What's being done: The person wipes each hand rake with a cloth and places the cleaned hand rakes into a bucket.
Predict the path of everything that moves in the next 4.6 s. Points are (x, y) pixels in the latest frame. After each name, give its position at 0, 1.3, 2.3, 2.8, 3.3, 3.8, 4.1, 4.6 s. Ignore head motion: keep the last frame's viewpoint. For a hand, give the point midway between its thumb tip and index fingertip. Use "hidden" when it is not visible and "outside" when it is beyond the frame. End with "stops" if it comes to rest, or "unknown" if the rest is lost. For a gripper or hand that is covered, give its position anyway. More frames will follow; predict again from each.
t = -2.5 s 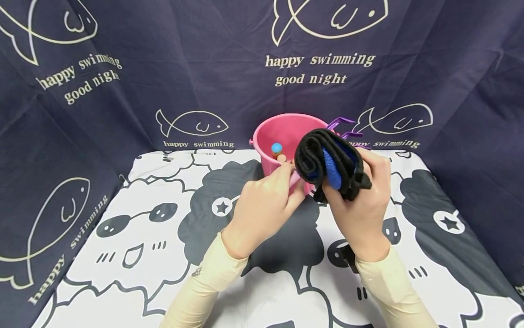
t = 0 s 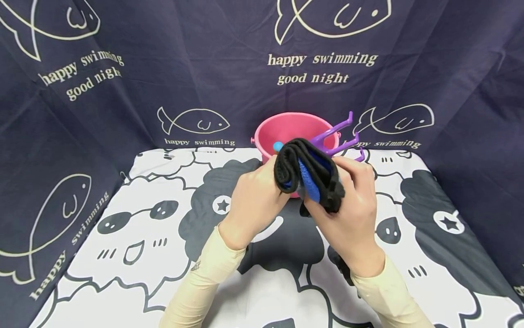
purple hand rake with pink handle: (323, 142) (342, 129) (315, 161) (315, 161) (316, 161) (316, 161) (315, 161) (309, 157)
black and blue cloth: (309, 175) (334, 169) (384, 152) (395, 148) (404, 144) (407, 143) (410, 145) hidden
right hand: (322, 175) (346, 166) (389, 144) (402, 141) (408, 132) (410, 132) (417, 134) unknown

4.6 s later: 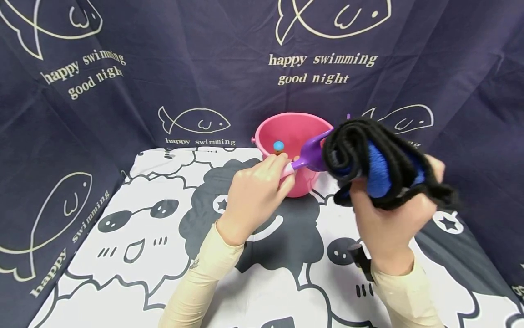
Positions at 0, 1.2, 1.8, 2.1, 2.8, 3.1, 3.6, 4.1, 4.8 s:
purple hand rake with pink handle: (309, 156) (320, 143) (322, 143) (328, 135) (308, 155) (310, 156) (310, 157) (300, 148) (307, 142)
black and blue cloth: hidden (308, 176) (312, 174) (319, 171) (362, 157) (375, 153) (394, 147) (399, 145) (385, 144)
left hand: (288, 170) (292, 172) (293, 174) (293, 173) (290, 167) (290, 166) (289, 166) (289, 159) (305, 140)

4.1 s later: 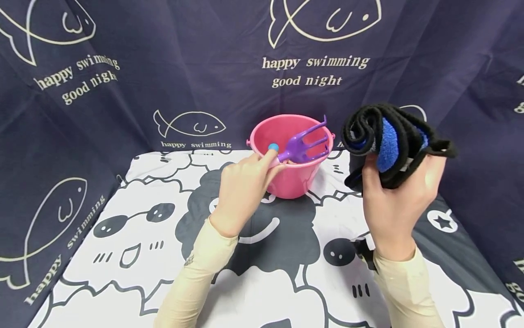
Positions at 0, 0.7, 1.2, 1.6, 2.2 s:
black and blue cloth: (389, 146) (376, 145) (371, 145) (370, 139) (341, 187)
left hand: (283, 161) (299, 141) (302, 149) stops
right hand: (395, 139) (383, 139) (381, 138) (378, 142) (359, 180)

